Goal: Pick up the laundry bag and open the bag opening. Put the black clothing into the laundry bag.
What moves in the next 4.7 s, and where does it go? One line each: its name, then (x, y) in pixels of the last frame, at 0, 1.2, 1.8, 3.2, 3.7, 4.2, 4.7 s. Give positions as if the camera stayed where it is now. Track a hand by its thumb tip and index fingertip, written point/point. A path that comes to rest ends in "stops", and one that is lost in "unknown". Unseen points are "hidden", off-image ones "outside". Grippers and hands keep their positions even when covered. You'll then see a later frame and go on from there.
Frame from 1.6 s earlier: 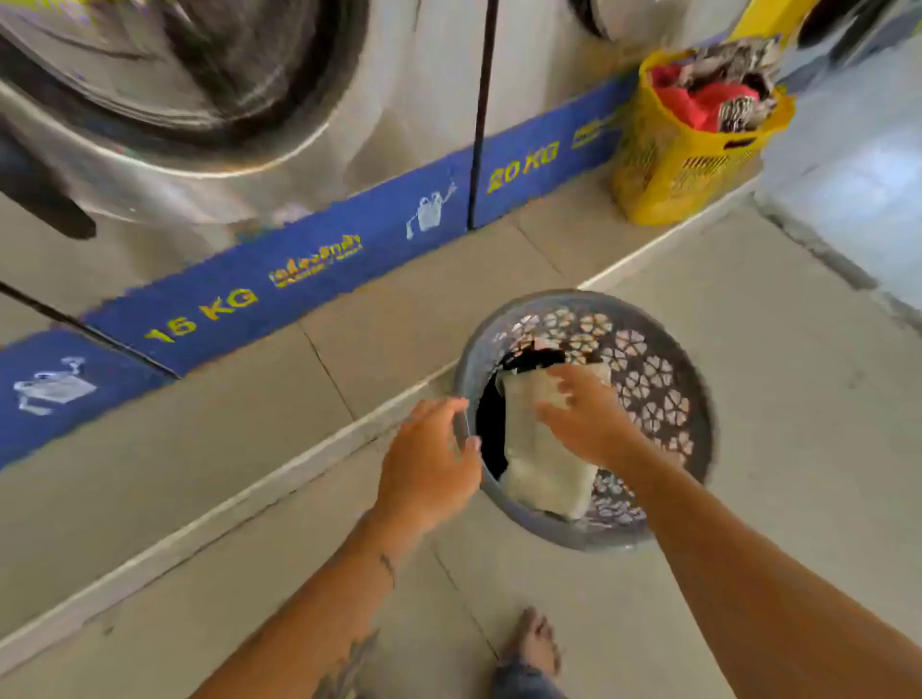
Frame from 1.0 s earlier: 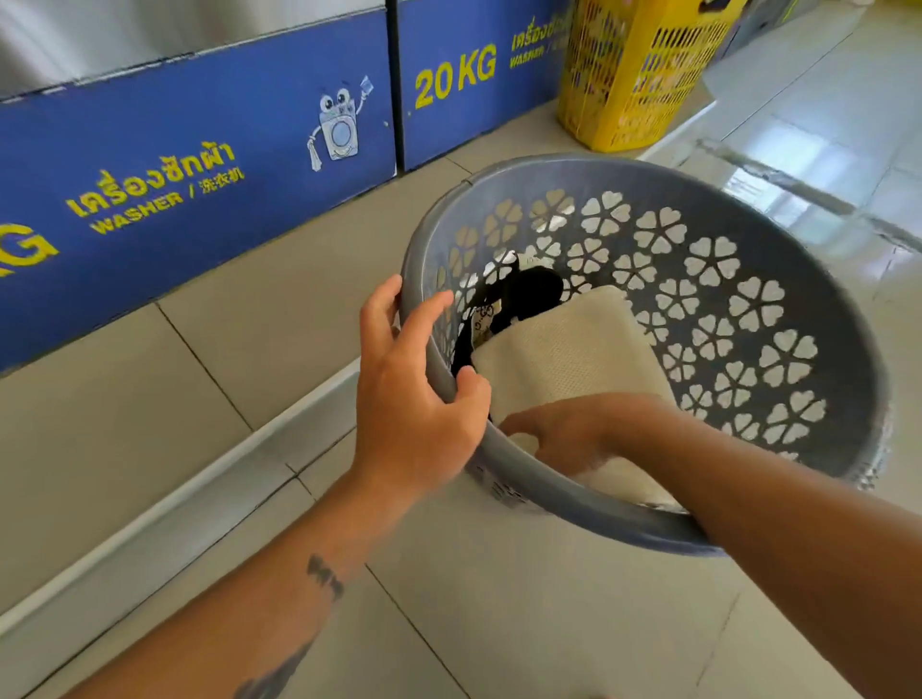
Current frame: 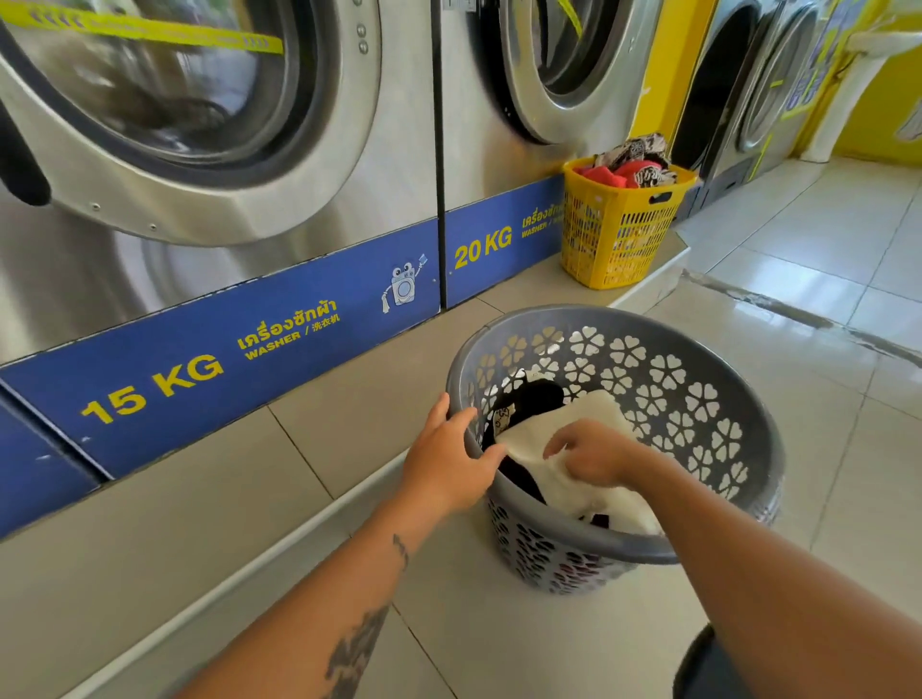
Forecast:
cream mesh laundry bag: (569, 468) (473, 445) (146, 516) (362, 492) (370, 500) (394, 489) (401, 458)
black garment with patterned trim: (519, 411) (519, 411) (519, 411) (519, 411) (519, 411) (519, 411) (530, 451)
left hand: (505, 444)/(476, 404) (312, 339)/(276, 205) outside (313, 437)/(351, 419) (333, 473)/(368, 422) (362, 462)/(391, 404) (383, 417)/(395, 357)
right hand: (580, 457)/(543, 461) (399, 312)/(352, 277) (322, 383)/(295, 356) (424, 412)/(406, 399) (471, 387)/(461, 383) (542, 505)/(532, 437) (529, 406)/(530, 417)

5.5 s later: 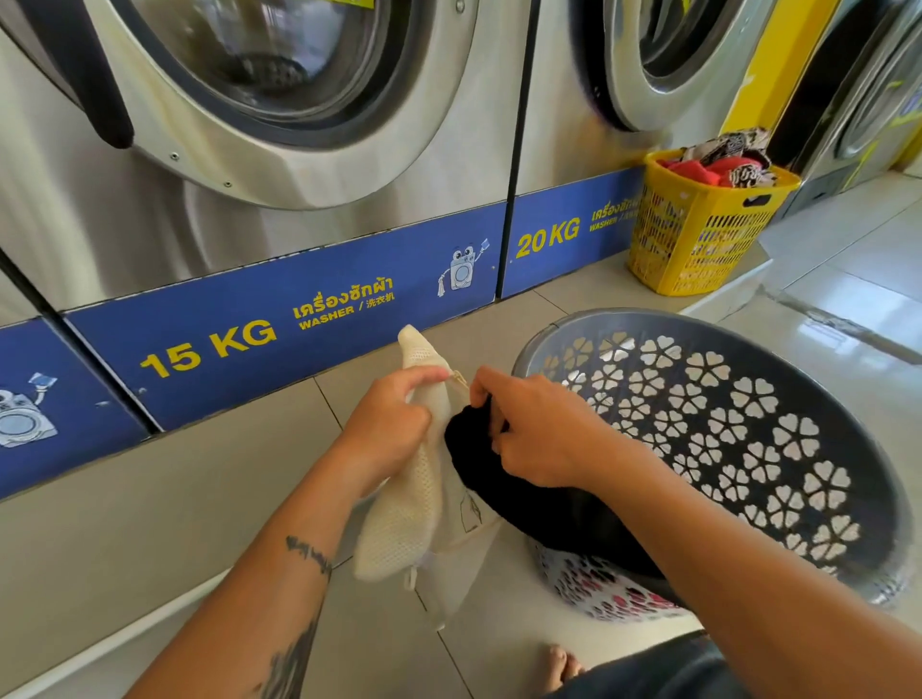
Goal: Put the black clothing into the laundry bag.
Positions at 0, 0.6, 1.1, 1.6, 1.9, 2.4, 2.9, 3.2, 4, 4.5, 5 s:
black garment with patterned trim: (540, 497) (533, 480) (478, 478) (522, 483) (524, 482) (495, 509) (496, 500) (468, 501) (484, 495) (486, 517) (491, 517)
left hand: (417, 417)/(456, 370) (417, 409)/(451, 359) (395, 402)/(434, 354) (406, 398)/(443, 350) (417, 397)/(453, 352) (401, 393)/(441, 351) (410, 406)/(451, 362) (415, 412)/(454, 363) (406, 426)/(448, 377) (412, 423)/(455, 376) (411, 424)/(447, 373)
right hand: (500, 435)/(474, 406) (521, 418)/(544, 387) (490, 482)/(446, 455) (527, 461)/(538, 389) (536, 443)/(536, 414) (476, 488)/(446, 428) (512, 466)/(507, 396) (455, 441)/(487, 373) (502, 481)/(500, 409) (498, 424)/(484, 408) (485, 498)/(482, 396)

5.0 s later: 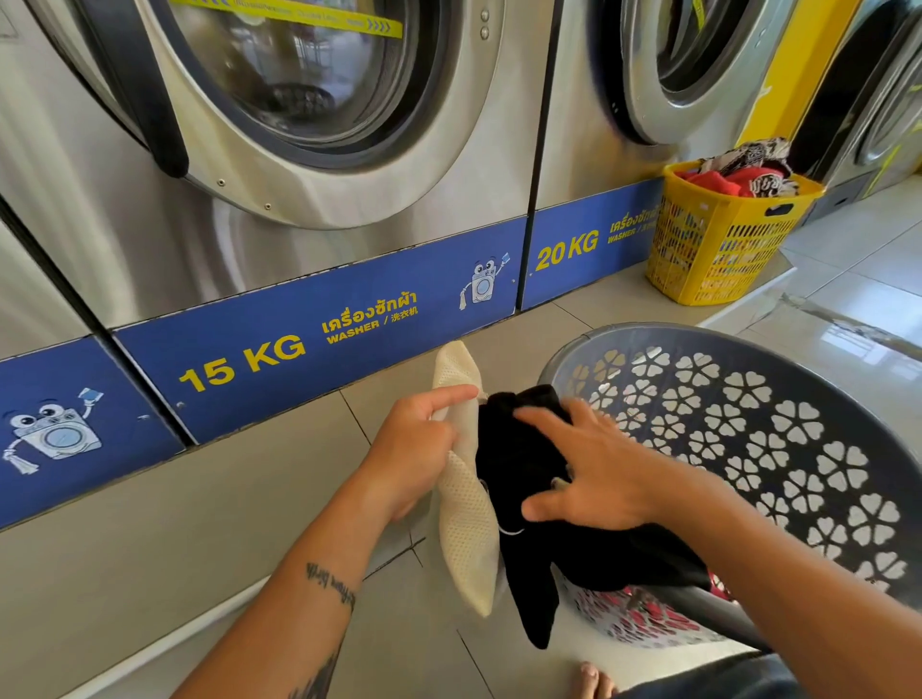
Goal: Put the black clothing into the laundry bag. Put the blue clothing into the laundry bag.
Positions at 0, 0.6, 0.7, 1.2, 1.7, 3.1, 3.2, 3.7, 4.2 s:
cream mesh laundry bag: (465, 502) (470, 495) (464, 497) (448, 498) (438, 502) (427, 520) (435, 525) (485, 545) (510, 535)
black garment with patterned trim: (540, 526) (542, 498) (535, 496) (527, 509) (532, 557) (462, 502) (471, 499) (513, 558) (537, 528)
left hand: (447, 435)/(480, 385) (458, 428)/(491, 375) (445, 428)/(478, 374) (428, 426)/(461, 369) (426, 431)/(460, 372) (395, 441)/(442, 381) (411, 448)/(458, 389) (459, 481)/(495, 426) (490, 455)/(513, 420)
right hand: (522, 509)/(514, 407) (501, 510)/(498, 492) (495, 526)/(491, 499) (530, 487)/(504, 430) (495, 531)/(480, 477) (490, 500)/(477, 470) (485, 488)/(485, 463) (602, 474)/(587, 432) (606, 548)/(575, 476)

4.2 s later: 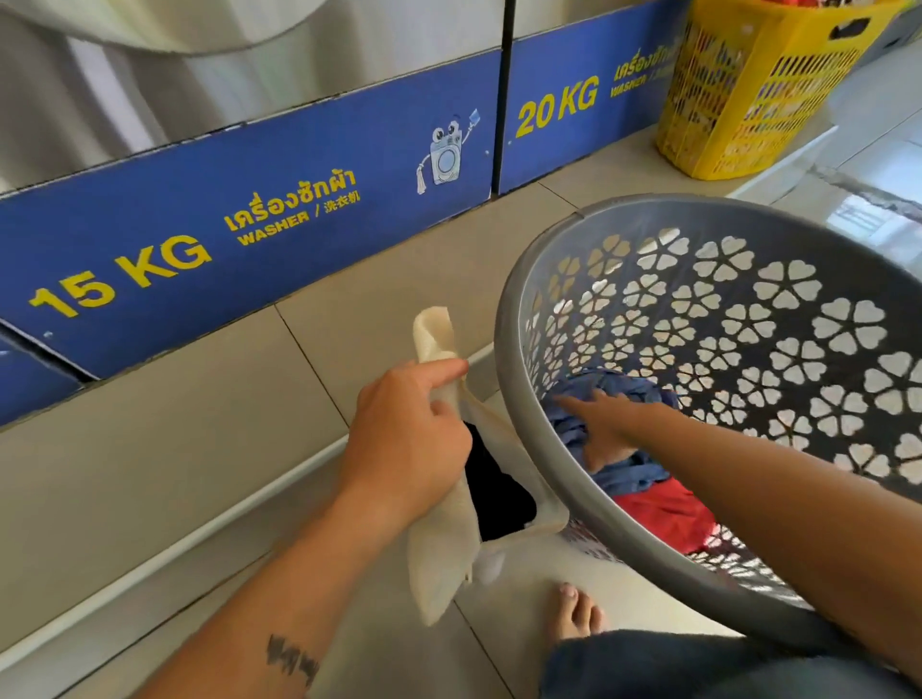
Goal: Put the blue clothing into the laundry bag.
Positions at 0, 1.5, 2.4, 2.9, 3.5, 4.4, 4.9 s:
cream mesh laundry bag: (461, 504) (337, 504) (375, 495) (376, 492) (355, 484) (354, 485) (351, 496)
blue garment: (605, 425) (460, 477) (477, 443) (503, 424) (440, 436) (467, 406) (457, 425)
left hand: (432, 398)/(467, 345) (281, 363)/(343, 276) (296, 365)/(347, 271) (315, 367)/(375, 278) (294, 351)/(353, 258) (299, 356)/(358, 264) (299, 348)/(362, 257)
right hand: (589, 477)/(557, 396) (449, 479)/(427, 428) (501, 404)/(468, 336) (575, 423)/(564, 401) (468, 468)/(428, 439) (430, 491)/(442, 464) (493, 433)/(486, 350)

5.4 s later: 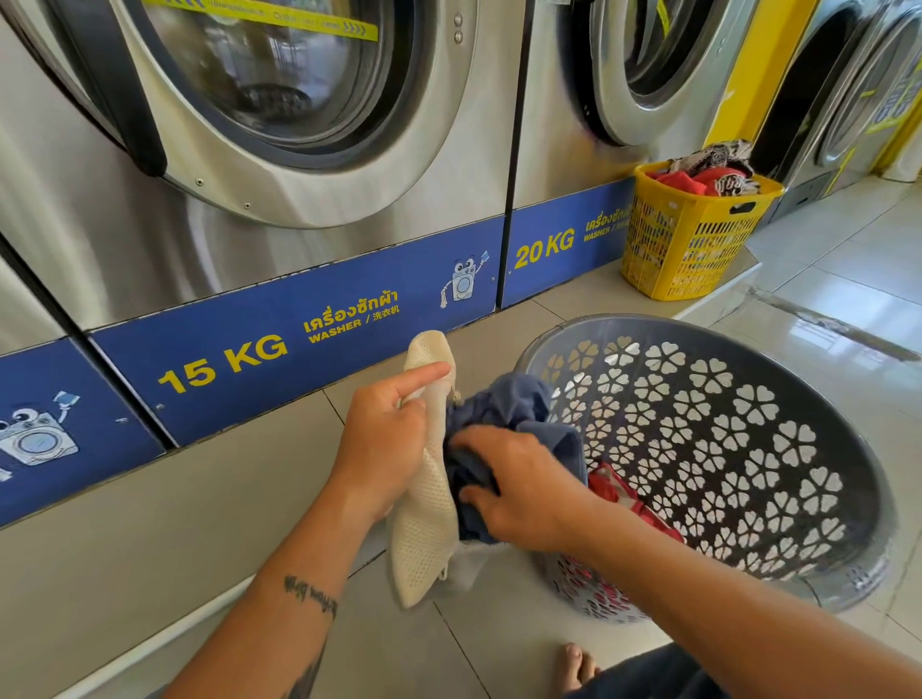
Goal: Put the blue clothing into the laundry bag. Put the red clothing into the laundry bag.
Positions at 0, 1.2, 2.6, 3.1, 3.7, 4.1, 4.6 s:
cream mesh laundry bag: (428, 493) (425, 497) (413, 493) (455, 527) (483, 538) (477, 531) (461, 496)
blue garment: (507, 432) (471, 469) (445, 458) (490, 510) (514, 517) (504, 506) (497, 474)
red garment with white trim: (627, 502) (627, 502) (627, 502) (627, 502) (627, 502) (602, 488) (628, 483)
left hand: (409, 404)/(451, 358) (410, 405)/(449, 360) (400, 412)/(432, 368) (432, 440)/(468, 405) (469, 452)/(494, 425) (463, 449)/(488, 428) (439, 393)/(471, 377)
right hand: (467, 493)/(455, 461) (466, 509)/(470, 486) (467, 517)/(444, 469) (533, 438)/(512, 412) (603, 526)/(571, 474) (592, 569)/(576, 527) (588, 486)/(584, 480)

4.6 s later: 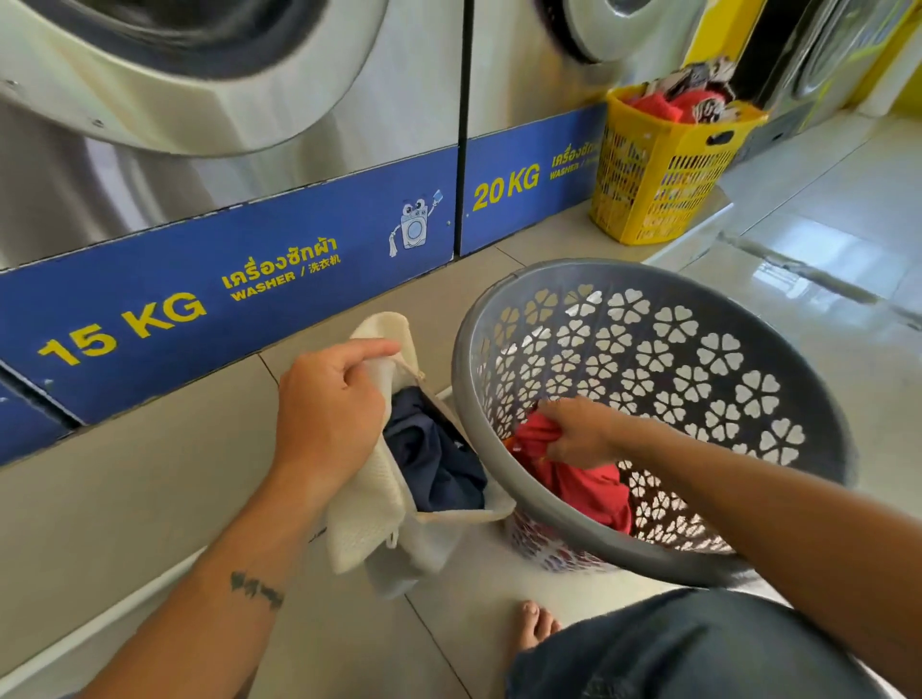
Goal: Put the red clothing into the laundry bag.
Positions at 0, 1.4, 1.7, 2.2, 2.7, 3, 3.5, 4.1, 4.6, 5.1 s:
cream mesh laundry bag: (389, 483) (351, 486) (316, 487) (329, 475) (329, 488) (340, 484) (309, 494) (308, 493) (313, 501) (315, 489)
blue garment: (432, 454) (417, 509) hidden hidden hidden hidden hidden hidden hidden hidden
red garment with white trim: (576, 473) (255, 524) hidden (212, 511) (353, 488) (238, 483) (330, 470) (270, 529) hidden (188, 535)
left hand: (360, 361)/(401, 340) (324, 353)/(363, 307) (312, 341)/(344, 302) (294, 353)/(328, 303) (309, 357)/(347, 311) (310, 361)/(349, 306) (306, 360)/(338, 315) (289, 361)/(323, 312) (319, 364)/(348, 322) (301, 375)/(327, 324)
right hand: (545, 450)/(541, 444) (455, 395)/(452, 341) (391, 489)/(372, 421) (437, 462)/(384, 402) (449, 447)/(442, 391) (467, 389)/(459, 359) (386, 519)/(371, 497) (445, 472)/(419, 405) (381, 449)/(381, 369) (389, 475)/(357, 405)

